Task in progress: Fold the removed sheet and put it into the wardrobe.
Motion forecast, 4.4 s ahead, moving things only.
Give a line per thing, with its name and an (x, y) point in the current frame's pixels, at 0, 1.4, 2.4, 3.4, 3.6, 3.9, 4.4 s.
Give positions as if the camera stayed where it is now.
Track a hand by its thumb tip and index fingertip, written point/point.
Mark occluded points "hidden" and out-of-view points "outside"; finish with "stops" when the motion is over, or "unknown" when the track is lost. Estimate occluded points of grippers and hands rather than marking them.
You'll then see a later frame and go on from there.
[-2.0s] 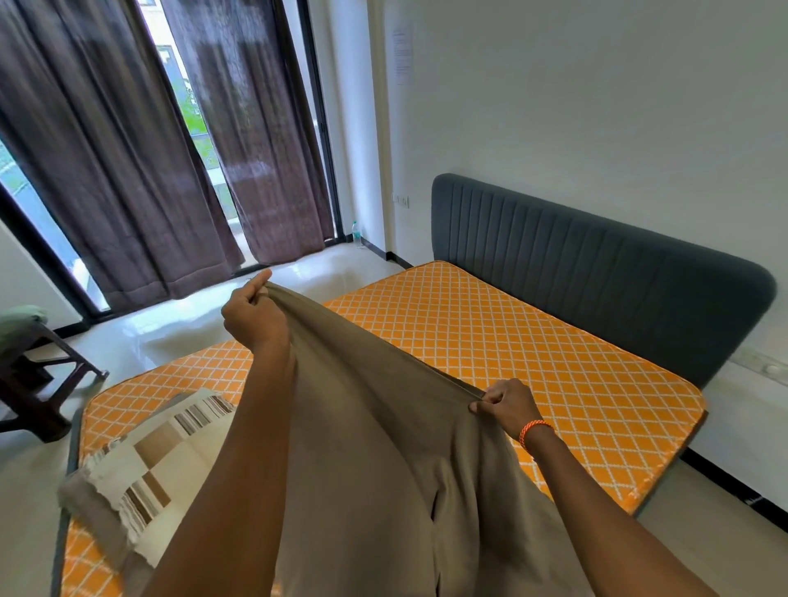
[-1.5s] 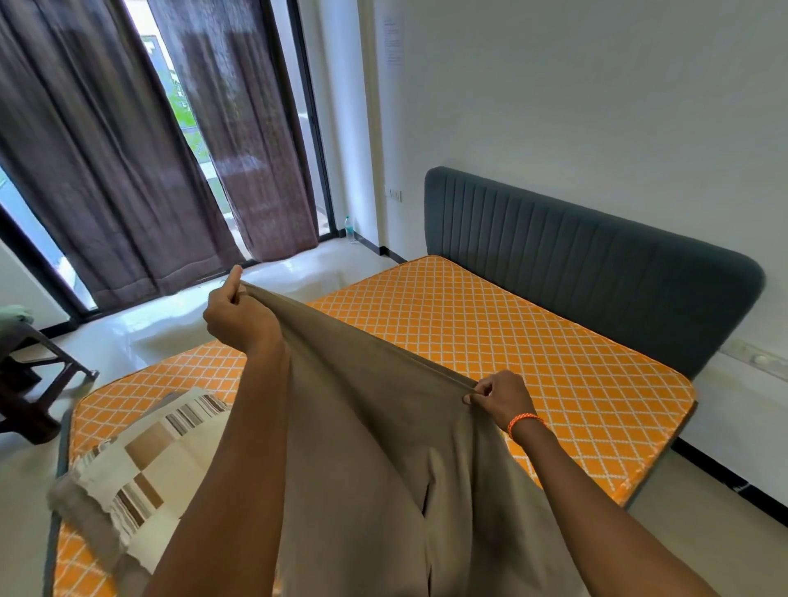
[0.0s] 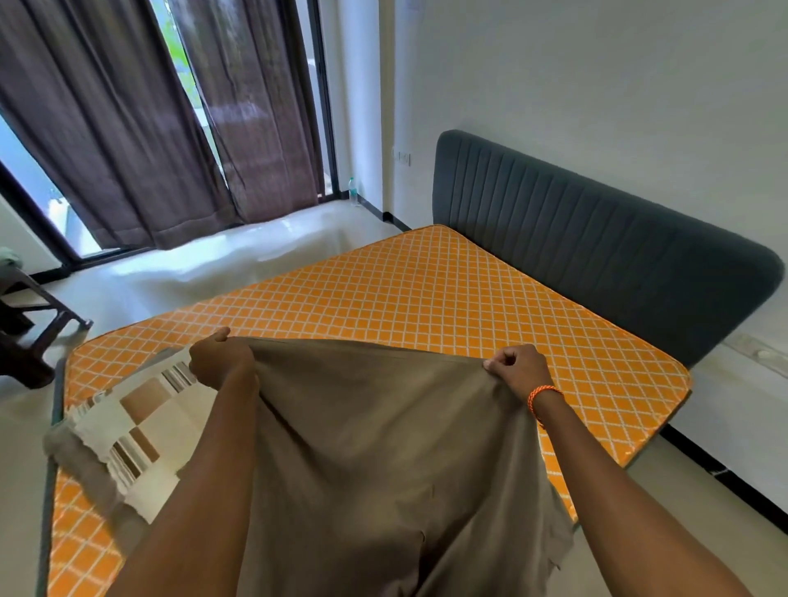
brown bed sheet: (394, 468) (468, 466) (483, 423) (435, 448) (431, 446) (422, 455) (425, 456)
left hand: (223, 348)/(222, 331) (456, 368)/(456, 384) (402, 310)/(409, 324) (350, 312)/(357, 328) (328, 317)/(337, 330) (294, 339)/(301, 348) (273, 365)/(276, 376)
right hand: (488, 367)/(493, 377) (461, 369)/(468, 377) (457, 376)/(467, 378) (471, 419)/(472, 438) (480, 420)/(478, 436) (495, 395)/(491, 407) (490, 374)/(492, 380)

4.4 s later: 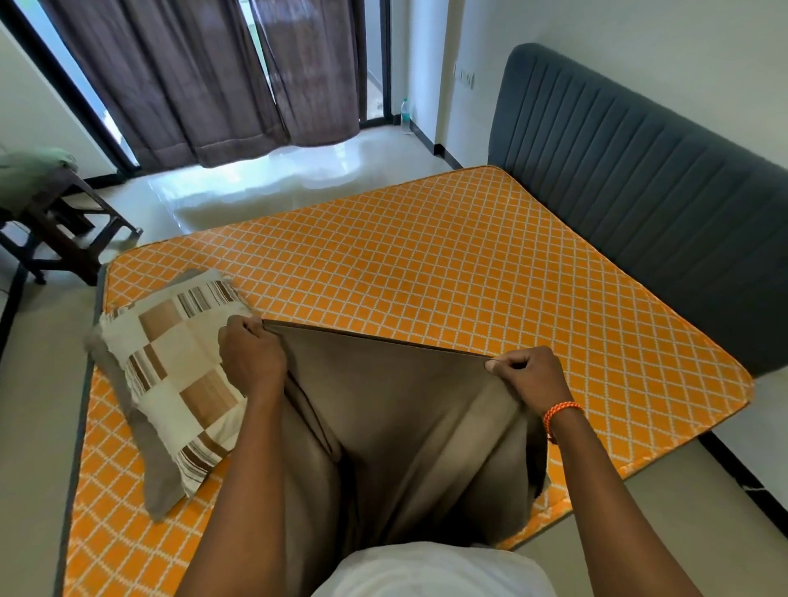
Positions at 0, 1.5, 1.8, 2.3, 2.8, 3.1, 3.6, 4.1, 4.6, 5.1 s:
brown bed sheet: (394, 443) (404, 458) (402, 446) (397, 441) (397, 436) (400, 439) (412, 428) (408, 421) (417, 416) (417, 411)
left hand: (246, 319)/(251, 329) (403, 336)/(406, 350) (381, 316)/(384, 328) (349, 303)/(352, 317) (334, 285)/(340, 300) (337, 291)/(342, 306) (336, 289)/(342, 300) (319, 281)/(326, 296) (318, 283)/(326, 296) (305, 283)/(313, 294)
right hand: (490, 365)/(490, 373) (413, 349)/(426, 364) (426, 356)/(431, 376) (462, 357)/(460, 370) (461, 354)/(464, 362) (491, 357)/(488, 371) (515, 361)/(518, 379) (532, 364)/(527, 379) (564, 361)/(545, 343) (604, 321)/(589, 335)

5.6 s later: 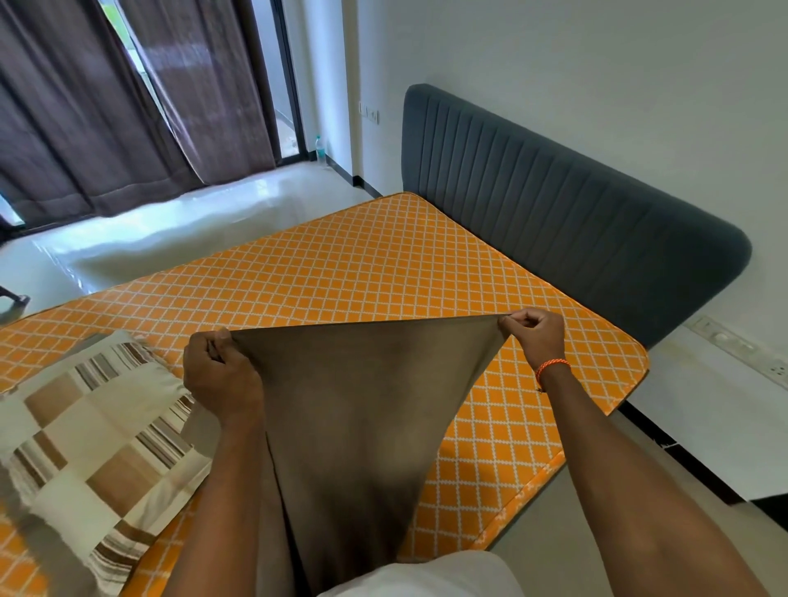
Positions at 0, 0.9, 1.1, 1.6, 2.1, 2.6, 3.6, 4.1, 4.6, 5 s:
brown bed sheet: (351, 437) (360, 447) (360, 452) (364, 474) (296, 494) (285, 524) (294, 513) (328, 474) (314, 491) (311, 479)
left hand: (214, 334)/(225, 345) (251, 344)/(255, 364) (260, 350)/(270, 356) (283, 395)/(277, 401) (345, 428)/(347, 428) (337, 448)/(347, 444) (314, 460)/(332, 462) (287, 446)/(314, 447) (240, 446)/(271, 458) (196, 458)/(232, 437)
right hand: (505, 323)/(506, 328) (507, 323)/(509, 324) (510, 328)/(513, 333) (472, 334)/(473, 340) (348, 416)/(347, 413) (345, 442)/(341, 440) (351, 424)/(343, 429) (342, 414)/(336, 425) (340, 452)/(334, 447) (349, 424)/(357, 422)

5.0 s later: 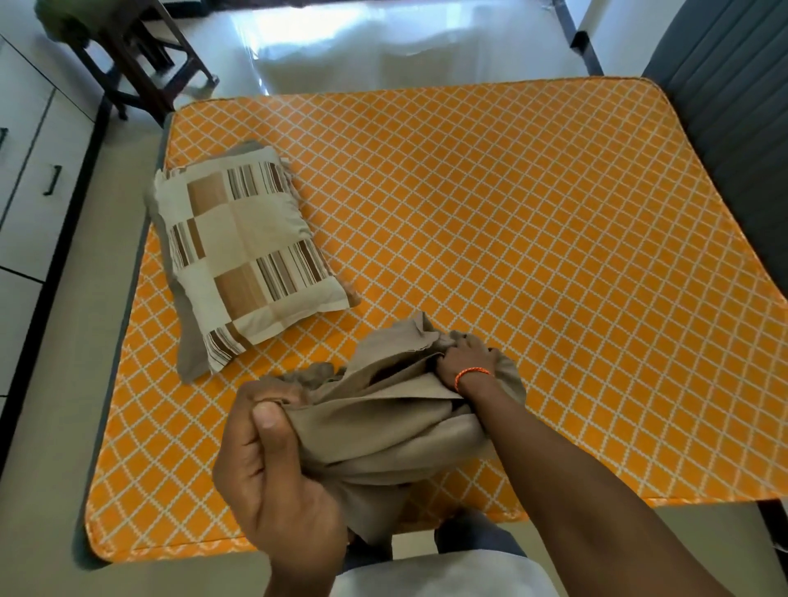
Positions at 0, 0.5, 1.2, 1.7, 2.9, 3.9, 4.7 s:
brown bed sheet: (382, 418) (393, 409) (450, 370) (502, 323) (599, 108) (543, 277) (540, 304)
left hand: (261, 402)/(308, 402) (271, 289)/(309, 292) (331, 1)/(368, 43) outside unknown
right hand: (440, 358)/(448, 355) (447, 402)/(446, 397) (564, 378)/(563, 383) outside/(769, 343) outside (621, 306)/(606, 294) (544, 338)/(532, 319)

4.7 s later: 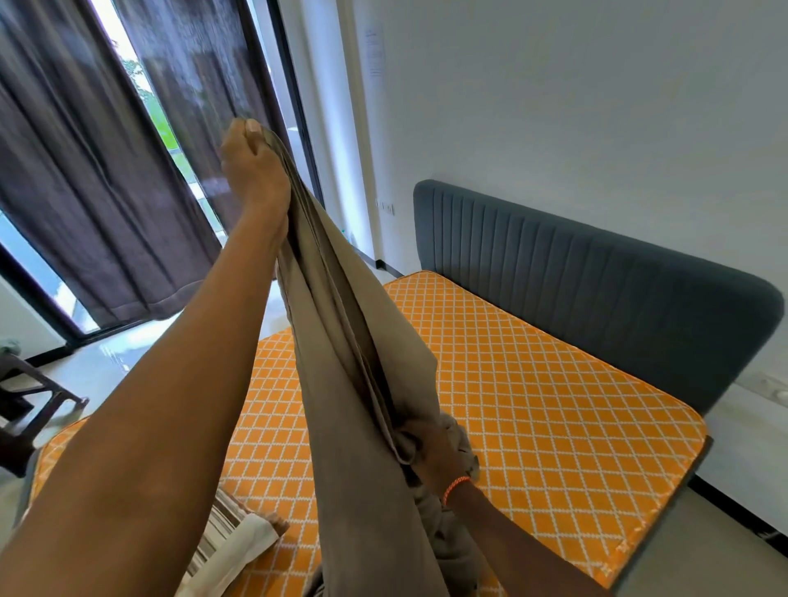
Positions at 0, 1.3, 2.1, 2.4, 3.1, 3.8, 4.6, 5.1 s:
brown bed sheet: (363, 412) (345, 415) (349, 393) (352, 370) (388, 259) (416, 176) (466, 183) (431, 160)
left hand: (246, 132)/(261, 147) (124, 227)/(146, 237) (122, 240)/(141, 246) (117, 231)/(138, 239) (109, 89)/(133, 108) outside outside outside
right hand: (403, 440)/(391, 433) (507, 378)/(500, 377) (528, 305)/(539, 310) (539, 235)/(550, 237) (608, 72)/(591, 76) outside outside outside

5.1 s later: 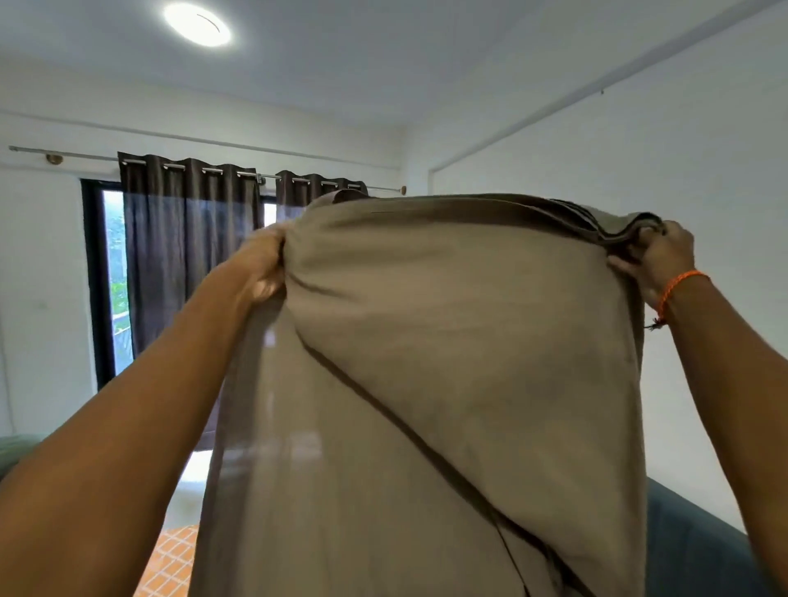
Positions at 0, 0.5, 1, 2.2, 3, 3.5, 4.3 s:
brown bed sheet: (437, 406) (452, 399) (454, 370) (698, 564) hidden hidden hidden
left hand: (303, 236)/(319, 234) (261, 217)/(269, 212) (271, 150)/(280, 140) unknown
right hand: (641, 235)/(638, 228) (651, 242)/(634, 224) (675, 184)/(663, 164) unknown

